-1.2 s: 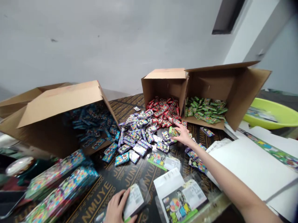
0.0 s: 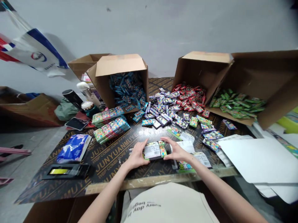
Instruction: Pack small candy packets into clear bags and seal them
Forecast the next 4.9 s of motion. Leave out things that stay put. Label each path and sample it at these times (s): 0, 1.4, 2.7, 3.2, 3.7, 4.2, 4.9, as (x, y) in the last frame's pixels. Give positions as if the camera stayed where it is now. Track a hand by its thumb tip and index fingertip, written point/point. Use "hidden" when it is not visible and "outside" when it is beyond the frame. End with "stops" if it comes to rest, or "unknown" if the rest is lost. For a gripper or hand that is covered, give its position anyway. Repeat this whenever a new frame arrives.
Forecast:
clear bag with green printed card: (148, 152) (162, 156) (164, 155) (163, 155) stops
left hand: (149, 160)/(149, 139) (158, 140)/(156, 139) (157, 142)/(163, 142) (157, 142)/(162, 141) (157, 143)/(162, 141) (158, 143)/(159, 144) (157, 142)/(157, 139)
right hand: (165, 159)/(161, 138) (163, 138)/(163, 137) (181, 142)/(180, 141) (179, 144)/(179, 144) (180, 145)/(179, 146) (173, 137)/(174, 133) (166, 133)/(167, 124)

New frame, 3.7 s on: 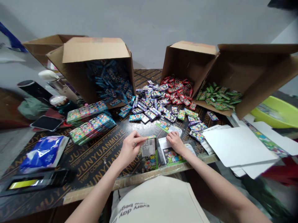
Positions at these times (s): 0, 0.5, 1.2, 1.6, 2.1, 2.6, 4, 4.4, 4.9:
clear bag with green printed card: (149, 154) (148, 155) (148, 155) (137, 151) (132, 146) (142, 153) (137, 155) (91, 129) (89, 126)
clear bag with green printed card: (168, 128) (168, 128) (168, 128) (168, 128) (168, 128) (168, 128) (168, 128) (167, 126) (174, 121)
left hand: (144, 141)/(149, 139) (144, 141)/(146, 142) (143, 140)/(144, 137) (141, 163)/(146, 146) (145, 147)/(146, 139) (138, 138)/(138, 136) (137, 157)/(144, 147) (107, 126)/(94, 118) (124, 131)/(120, 124)
right hand: (168, 139)/(167, 141) (161, 134)/(162, 129) (154, 130)/(154, 120) (172, 137)/(171, 135) (171, 137)/(171, 137) (172, 138)/(171, 139) (147, 127)/(146, 125) (169, 131)/(175, 123) (180, 118)/(180, 116)

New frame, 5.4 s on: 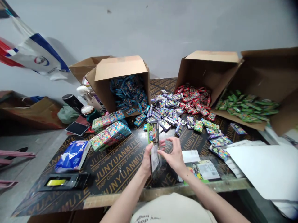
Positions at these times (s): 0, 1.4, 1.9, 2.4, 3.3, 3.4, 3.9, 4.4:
clear bag with green printed card: (154, 146) (152, 151) (157, 169) (156, 161) (161, 164) (161, 165) (160, 165) (160, 170)
left hand: (153, 144)/(164, 141) (153, 151)/(155, 146) (161, 161)/(160, 156) (154, 154)/(152, 161) (154, 144)/(159, 145) (155, 143)/(159, 144) (154, 143)/(156, 140) (157, 156)/(157, 153)
right hand: (160, 149)/(166, 141) (160, 144)/(166, 128) (162, 160)/(156, 145) (157, 148)/(155, 146) (169, 139)/(162, 144) (171, 140)/(163, 144) (163, 143)/(161, 142) (164, 154)/(161, 151)

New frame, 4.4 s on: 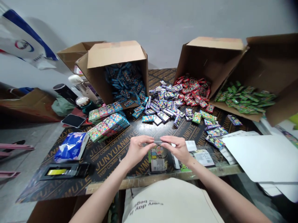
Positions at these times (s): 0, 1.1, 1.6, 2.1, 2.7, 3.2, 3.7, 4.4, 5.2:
clear bag with green printed card: (158, 159) (158, 156) (158, 157) (149, 155) (137, 154) (129, 154) (135, 152) (142, 149) (133, 152)
blue candy packet: (148, 118) (148, 118) (148, 118) (148, 118) (143, 122) (156, 151) (161, 143) hidden hidden
purple candy packet: (177, 121) (177, 121) (177, 121) (177, 121) (177, 121) (177, 121) (177, 121) (177, 121) (159, 140)
left hand: (156, 146)/(156, 143) (154, 144)/(155, 143) (154, 143)/(154, 145) (139, 144)/(140, 143) (128, 146)/(130, 146) (154, 153)/(154, 147) (147, 164)/(149, 143) (148, 156)/(147, 135) (157, 142)/(156, 140)
right hand: (163, 144)/(160, 141) (165, 141)/(162, 140) (164, 141)/(162, 143) (160, 159)/(158, 143) (146, 127)/(145, 118) (164, 149)/(155, 140) (162, 151)/(159, 135) (160, 145)/(160, 131) (158, 148)/(157, 128)

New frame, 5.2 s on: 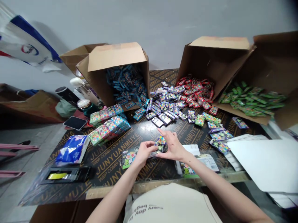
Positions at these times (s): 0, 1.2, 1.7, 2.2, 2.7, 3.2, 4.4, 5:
clear bag with green printed card: (134, 157) (145, 150) (148, 151) (147, 151) (143, 156) (146, 154) (150, 153) (163, 164)
red candy packet: hidden hidden (195, 103) (193, 107) (166, 144) (168, 149) hidden hidden
green candy packet: (200, 120) (200, 120) (200, 120) (200, 120) (200, 120) (200, 120) (168, 149) hidden
left hand: (159, 147)/(157, 144) (151, 156)/(148, 135) (155, 159)/(155, 142) (159, 156)/(156, 140) (166, 140)/(167, 144) (151, 163)/(153, 141) (156, 162)/(153, 137) (151, 143)/(156, 141)
right hand: (160, 154)/(159, 132) (162, 152)/(165, 134) (190, 106)/(194, 98) (192, 110)/(195, 104) (170, 155)/(170, 133) (169, 159)/(166, 141) (173, 161)/(164, 140) (162, 138)/(166, 130)

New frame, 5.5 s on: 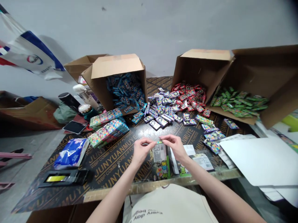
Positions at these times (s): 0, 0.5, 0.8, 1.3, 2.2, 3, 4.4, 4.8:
left hand: (155, 143)/(154, 144) (157, 145)/(155, 144) (158, 143)/(156, 144) (158, 146)/(161, 147) (157, 146)/(159, 146) (157, 144)/(157, 144) (152, 143)/(153, 141) (157, 145)/(158, 144)
right hand: (163, 141)/(162, 139) (163, 143)/(161, 141) (164, 141)/(162, 142) (181, 140)/(177, 134) (187, 144)/(187, 146) (157, 140)/(157, 132) (190, 147)/(189, 149) (160, 139)/(163, 140)

